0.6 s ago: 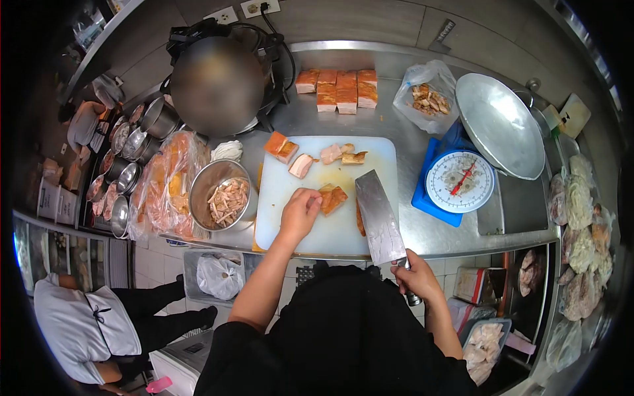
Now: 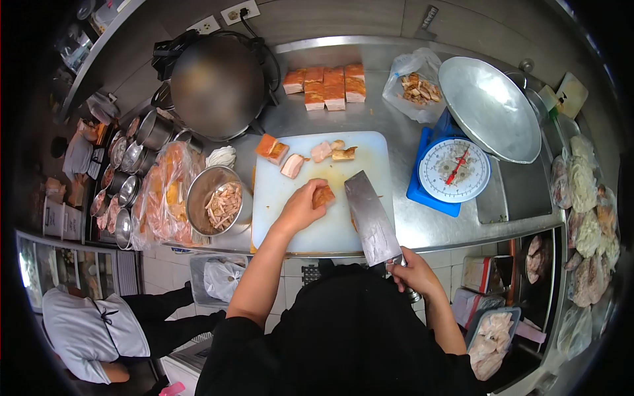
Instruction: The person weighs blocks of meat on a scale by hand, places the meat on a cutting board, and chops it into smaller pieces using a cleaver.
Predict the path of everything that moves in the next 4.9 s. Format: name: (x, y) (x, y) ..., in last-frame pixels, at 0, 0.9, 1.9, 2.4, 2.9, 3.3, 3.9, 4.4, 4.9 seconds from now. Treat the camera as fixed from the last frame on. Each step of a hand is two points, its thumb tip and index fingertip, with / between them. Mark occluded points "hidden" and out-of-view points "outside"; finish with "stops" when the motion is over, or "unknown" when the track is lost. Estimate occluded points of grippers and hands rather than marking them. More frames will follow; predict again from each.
steel cleaver: (373, 220) (366, 224) (365, 226) (363, 225) (361, 223) (357, 220) (350, 221) (349, 226) (346, 228)
left hand: (329, 204)/(327, 186) (322, 202)/(322, 191) (326, 206)/(323, 200) (326, 206)/(323, 198) (328, 204)/(324, 196) (325, 203)/(322, 195) (318, 199)/(317, 194) (318, 202)/(317, 198) (311, 201)/(311, 196)
right hand: (389, 265)/(389, 258) (386, 266)/(386, 260) (381, 268)/(381, 263) (378, 269)/(380, 264) (374, 267)/(378, 260) (371, 262)/(371, 255) (365, 262)/(366, 259) (360, 266)/(362, 262) (362, 266)/(364, 264)

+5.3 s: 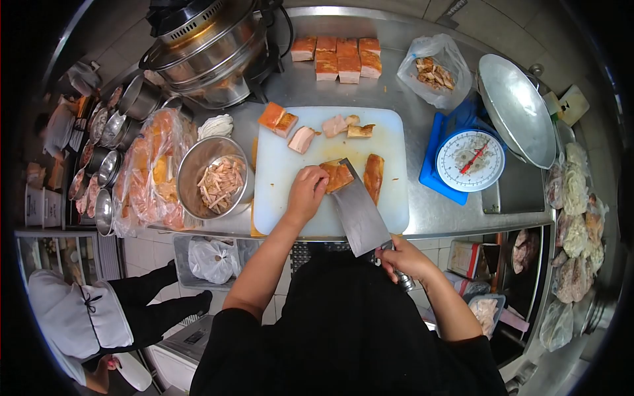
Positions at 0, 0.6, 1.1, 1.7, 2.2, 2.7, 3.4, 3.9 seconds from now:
steel cleaver: (361, 212) (365, 214) (364, 222) (359, 205) (353, 207) (334, 194) (314, 188) (322, 197)
roast pork piece: (334, 176) (330, 176) (328, 175) (323, 180) (315, 183) (298, 190) (290, 193) (287, 199)
left hand: (325, 179)/(324, 173) (334, 179)/(326, 170) (321, 170)/(317, 165) (322, 176)/(320, 173) (314, 180)/(310, 179) (293, 185)/(293, 183) (270, 190)/(268, 191) (279, 207)/(278, 215)
right hand: (377, 251)/(377, 248) (385, 252)/(385, 247) (386, 262)/(384, 254) (374, 242)/(375, 240) (369, 247)/(371, 244) (352, 234)/(358, 230) (350, 238)/(355, 227) (355, 234)/(361, 225)

